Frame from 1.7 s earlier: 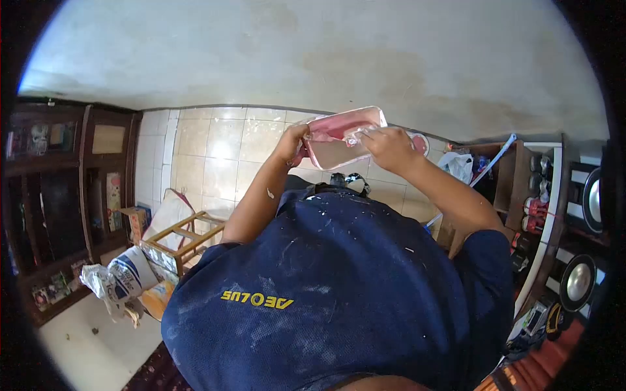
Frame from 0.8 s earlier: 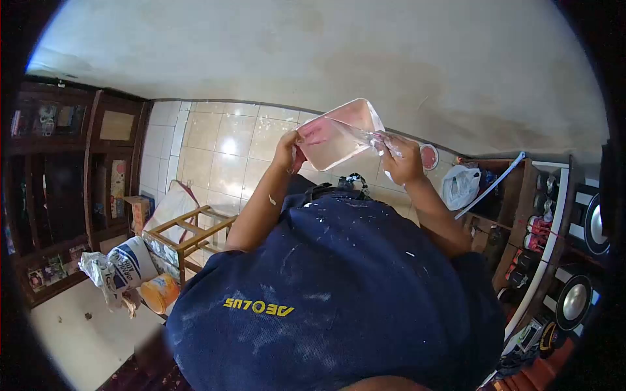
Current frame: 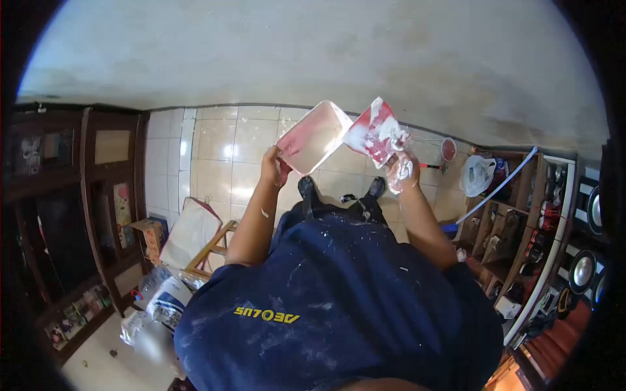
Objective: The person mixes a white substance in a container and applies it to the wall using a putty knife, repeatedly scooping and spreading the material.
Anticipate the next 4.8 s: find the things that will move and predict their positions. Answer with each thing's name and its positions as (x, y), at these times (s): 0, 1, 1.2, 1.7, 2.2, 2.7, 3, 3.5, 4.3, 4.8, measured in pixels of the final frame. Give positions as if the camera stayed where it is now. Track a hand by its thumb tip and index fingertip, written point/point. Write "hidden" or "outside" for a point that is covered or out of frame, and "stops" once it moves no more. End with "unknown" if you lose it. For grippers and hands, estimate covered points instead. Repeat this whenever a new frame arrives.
pink rectangular plastic tub: (313, 138) (336, 140) (343, 136) (342, 136) (324, 129) (293, 148) (290, 152) (298, 145) (358, 129) (366, 126)
wide red putty knife: (377, 134) (410, 96) (393, 115) (411, 123) (347, 121) (295, 138) (281, 144) (278, 163) (394, 125) (397, 123)
left hand: (278, 146)/(292, 136) (311, 141)/(315, 134) (321, 136)/(323, 128) (316, 140)/(319, 131) (279, 129)/(297, 119) (254, 147)/(267, 141) (251, 151)/(270, 140) (255, 144)/(278, 130) (330, 129)/(343, 123) (344, 118)/(355, 114)
right hand: (396, 143)/(391, 138) (419, 105)/(418, 105) (401, 118)/(400, 118) (421, 130)/(419, 128) (383, 132)/(370, 112) (328, 153)/(317, 141) (309, 157)/(300, 145) (307, 163)/(296, 153) (409, 133)/(406, 128) (408, 132)/(406, 127)

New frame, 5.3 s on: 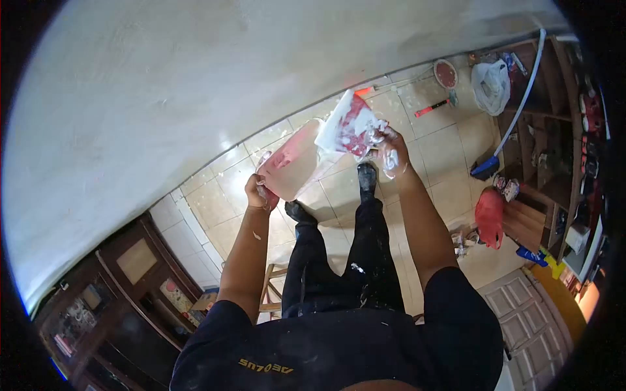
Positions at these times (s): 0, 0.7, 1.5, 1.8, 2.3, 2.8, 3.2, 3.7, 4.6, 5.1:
pink rectangular plastic tub: (296, 161) (337, 164) (345, 172) (343, 173) (344, 173) (339, 172) (338, 175) (337, 185) (352, 174) (353, 173)
wide red putty knife: (352, 127) (398, 52) (433, 71) (407, 39) (399, 49) (394, 72) (425, 77) (437, 50) (435, 76) (479, 36)
left hand: (260, 175)/(277, 153) (302, 180)/(313, 161) (310, 188)/(322, 169) (309, 191)/(321, 169) (308, 191)/(319, 169) (299, 191)/(314, 169) (300, 196)/(312, 174) (298, 207)/(310, 181) (313, 198)/(320, 170) (309, 184)/(319, 161)
right hand: (373, 134)/(370, 128) (409, 46)/(406, 48) (444, 71)/(441, 72) (416, 31)/(414, 38) (412, 49)/(409, 51) (401, 71)/(403, 75) (437, 82)/(433, 82) (458, 60)/(453, 60) (444, 73)/(439, 72) (501, 54)/(495, 50)

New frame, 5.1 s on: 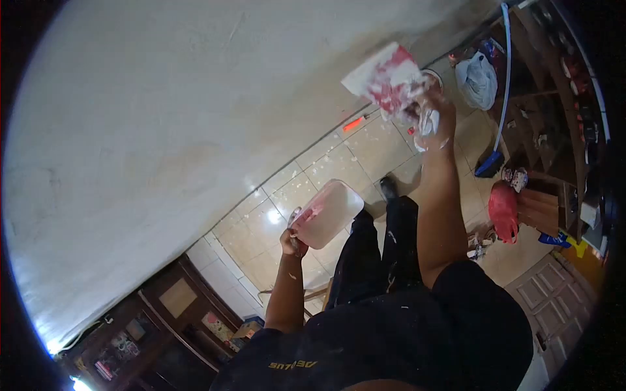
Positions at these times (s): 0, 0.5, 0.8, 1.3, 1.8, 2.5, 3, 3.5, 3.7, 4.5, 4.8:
pink rectangular plastic tub: (327, 214) (347, 194) (363, 180) (367, 179) (374, 171) (405, 151) (399, 159) (370, 191) (353, 205) (342, 214) (340, 214)
wide red putty knife: (387, 82) (379, 68) (411, 67) (402, 53) (430, 84) (452, 47) (404, 70) (412, 41) (432, 61) (420, 67) (379, 99)
left hand: (292, 229)/(301, 209) (316, 210)/(320, 190) (329, 196)/(335, 174) (334, 192)/(339, 175) (342, 188)/(345, 166) (374, 169)/(374, 147) (366, 174)/(365, 155) (335, 210)/(340, 185) (317, 225)/(322, 199) (311, 233)/(316, 209) (310, 232)/(314, 211)
right hand: (412, 90)/(408, 87) (382, 63)/(378, 67) (432, 72)/(427, 73) (403, 46)/(403, 50) (437, 83)/(434, 85) (468, 53)/(464, 53) (410, 70)/(412, 76) (429, 49)/(427, 48) (454, 76)/(451, 72) (436, 80)/(433, 77) (387, 99)/(387, 99)

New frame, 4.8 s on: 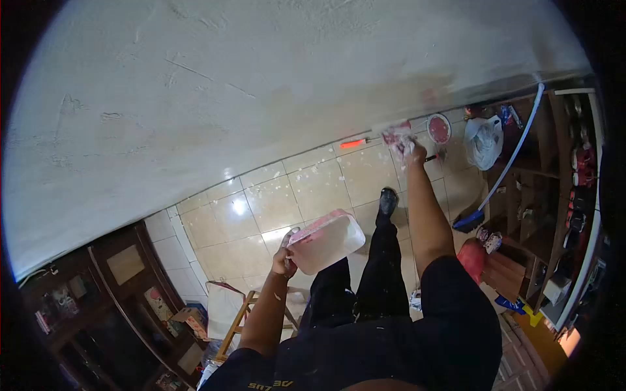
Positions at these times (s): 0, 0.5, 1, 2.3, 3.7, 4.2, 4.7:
pink rectangular plastic tub: (326, 242) (327, 247) (342, 246) (315, 289) (403, 281) (372, 334) (445, 335)
wide red putty knife: (397, 134) (464, 111) (445, 97) (419, 364) (475, 317) (393, 378) (468, 348)
left hand: (290, 253)/(299, 231) (288, 257)/(300, 233) (303, 253)/(315, 230) (249, 301)/(278, 269) (350, 311)/(368, 271) (318, 347)/(344, 319) (408, 351)/(434, 321)
right hand: (405, 137)/(404, 136) (488, 138)/(484, 129) (462, 100)/(459, 97) (447, 372)/(440, 373) (498, 315)/(506, 305) (428, 377)/(428, 376) (486, 349)/(490, 342)

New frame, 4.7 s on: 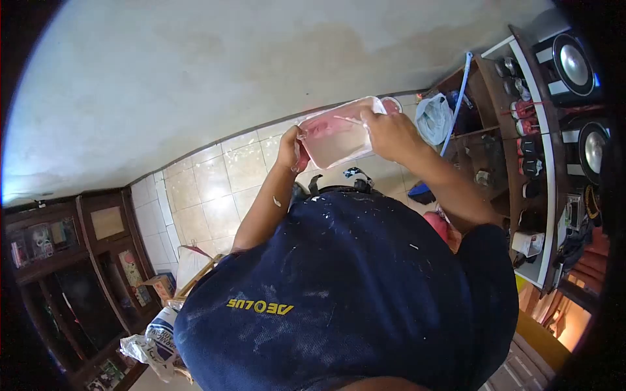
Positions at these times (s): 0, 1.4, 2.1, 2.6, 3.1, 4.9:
pink rectangular plastic tub: (340, 133) (322, 119) (284, 127) (295, 128) (292, 133) (282, 139)
wide red putty knife: (352, 120) (361, 102) (336, 58) (334, 67) (336, 79) (328, 27)
left hand: (306, 128)/(327, 119) (291, 126)/(306, 117) (258, 138)/(264, 130) (269, 136)/(273, 129) (265, 141)/(270, 135) (256, 150)/(263, 143)
right hand: (377, 131)/(374, 119) (380, 110)/(376, 106) (344, 54)/(342, 54) (344, 62)/(340, 63) (343, 72)/(339, 72) (344, 23)/(338, 22)

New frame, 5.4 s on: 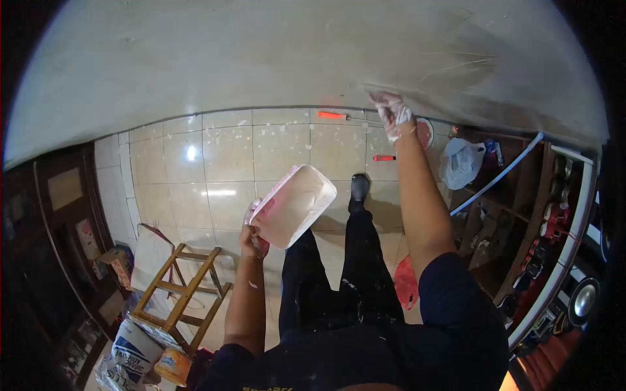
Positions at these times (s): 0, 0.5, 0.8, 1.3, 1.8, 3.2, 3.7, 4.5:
pink rectangular plastic tub: (293, 206) (303, 232) (347, 263) (444, 328) (480, 307) outside outside (402, 343)
wide red putty knife: (380, 96) (563, 119) (500, 256) (444, 388) (526, 354) outside outside (451, 326)
left hand: (254, 227)/(261, 202) (250, 257)/(260, 217) (263, 282)/(278, 226) (390, 354)/(416, 313) (451, 326)/(460, 312) outside outside (363, 365)/(378, 340)
right hand: (390, 100)/(384, 98) (580, 166)/(570, 144) (498, 293)/(512, 274) (465, 381)/(461, 384) (526, 356)/(532, 351) outside outside (470, 327)/(471, 317)

